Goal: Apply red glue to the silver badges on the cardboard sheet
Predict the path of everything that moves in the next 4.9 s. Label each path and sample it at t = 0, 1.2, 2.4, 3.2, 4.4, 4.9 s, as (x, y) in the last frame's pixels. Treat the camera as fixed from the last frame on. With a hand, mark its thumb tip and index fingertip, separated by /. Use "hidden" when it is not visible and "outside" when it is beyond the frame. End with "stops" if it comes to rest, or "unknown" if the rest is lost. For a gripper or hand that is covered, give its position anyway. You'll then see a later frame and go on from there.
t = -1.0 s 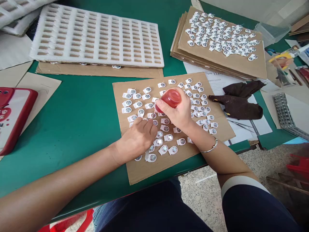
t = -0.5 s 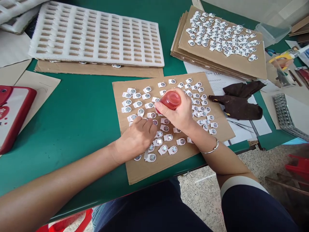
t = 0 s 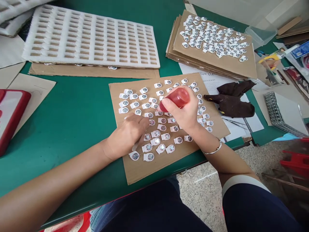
red glue squeeze bottle: (176, 100) (171, 108) stops
metal tweezers: (138, 142) (135, 135) (134, 131) (132, 127) (129, 123) (129, 124)
left hand: (146, 127)/(149, 129) (146, 126)/(148, 128) (146, 124)/(147, 128) (144, 124)/(148, 123) (144, 122)/(147, 120) (144, 122)/(147, 120)
right hand: (161, 102)/(170, 94) (160, 110)/(167, 104) (160, 112)/(167, 106) (160, 111)/(166, 106) (158, 113)/(163, 106) (158, 112)/(163, 106)

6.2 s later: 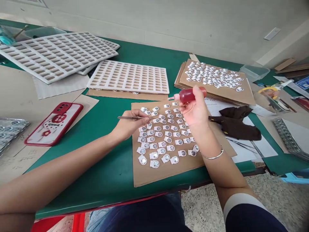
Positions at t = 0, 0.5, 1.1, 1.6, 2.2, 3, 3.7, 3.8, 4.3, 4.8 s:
red glue squeeze bottle: (190, 95) (207, 90) (197, 93) (200, 92) (198, 93) (191, 95) (182, 99) (181, 99) (164, 109) (162, 112)
metal tweezers: (132, 118) (143, 115) (131, 119) (142, 126) (144, 120) (138, 119) (138, 125) (138, 127) (142, 152) (143, 154)
left hand: (152, 120)/(148, 119) (159, 118)/(156, 117) (147, 120)/(145, 119) (152, 125)/(152, 122) (154, 121)/(153, 120) (149, 122)/(150, 122) (148, 126)/(149, 128) (147, 127)/(149, 130) (148, 135)/(147, 141) (148, 136)/(146, 140)
right hand: (198, 87)/(183, 93) (220, 82)/(197, 88) (209, 82)/(193, 92) (211, 82)/(195, 92) (209, 83)/(195, 92) (204, 84)/(187, 95) (188, 90)/(180, 98) (187, 90)/(179, 98) (159, 107)/(162, 107) (153, 114)/(158, 111)

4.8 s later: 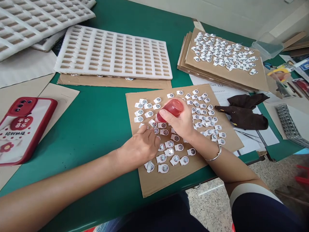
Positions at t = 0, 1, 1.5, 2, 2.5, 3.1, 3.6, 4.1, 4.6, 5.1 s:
metal tweezers: (150, 162) (149, 162) (150, 161) (148, 161) (145, 155) (140, 139) (138, 135) (136, 131) stops
left hand: (153, 138)/(151, 142) (153, 138)/(151, 142) (153, 138)/(152, 141) (153, 137)/(150, 142) (149, 136)/(151, 140) (150, 132)/(154, 135) (149, 131)/(154, 131) (150, 130)/(153, 129) stops

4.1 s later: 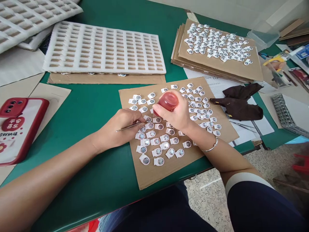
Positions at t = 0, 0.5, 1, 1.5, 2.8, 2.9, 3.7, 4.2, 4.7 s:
red glue squeeze bottle: (167, 102) (165, 104) (164, 104) (164, 105) (168, 104) (166, 106) (164, 107) (163, 109) (162, 109)
right hand: (153, 107)/(162, 101) (152, 108)/(160, 102) (151, 110)/(159, 102) (152, 110)/(158, 104) (155, 105)/(162, 102) (153, 108)/(161, 103) (151, 111)/(159, 105) (150, 113)/(158, 105) (149, 114)/(157, 105)

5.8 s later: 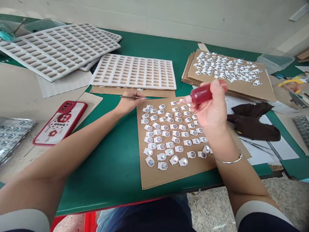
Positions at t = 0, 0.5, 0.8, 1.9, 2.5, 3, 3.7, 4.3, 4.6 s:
red glue squeeze bottle: (206, 92) (211, 89) (188, 94) (162, 112) (155, 118) (154, 119) (155, 118) (156, 117) (156, 116)
metal tweezers: (133, 97) (136, 100) (133, 108) (132, 155) (139, 166) stops
cardboard sheet with silver badges: (187, 137) (185, 140) (188, 143) (180, 142) stops
left hand: (147, 99)/(145, 98) (149, 102)/(147, 102) (148, 109)/(145, 109) (140, 143)/(145, 144) (146, 146)/(144, 148) stops
right hand: (217, 82)/(202, 87) (223, 74)/(207, 88) (194, 81)/(185, 89) (153, 110)/(160, 104) (142, 122)/(151, 115) (142, 123)/(151, 116) (143, 123)/(151, 115) (144, 121)/(153, 114) (145, 121)/(154, 113)

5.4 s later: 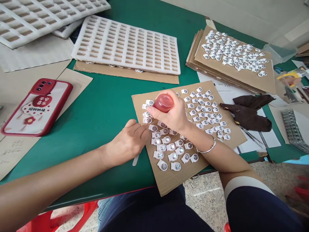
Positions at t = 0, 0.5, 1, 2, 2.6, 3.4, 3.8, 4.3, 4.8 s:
red glue squeeze bottle: (163, 104) (177, 113) (174, 115) (171, 118) stops
metal tweezers: (138, 155) (132, 142) (132, 143) (132, 144) (132, 144) (130, 140) (129, 136) (127, 134) (126, 132)
left hand: (145, 133)/(146, 137) (142, 132)/(146, 133) (143, 133)/(144, 135) (143, 132)/(145, 135) (144, 132)/(145, 135) (141, 131)/(147, 132) (140, 130)/(145, 130) (141, 128)/(144, 130) (142, 126)/(144, 128)
right hand: (147, 110)/(158, 100) (168, 118)/(174, 107) (165, 119)/(168, 110) (161, 124)/(165, 112) stops

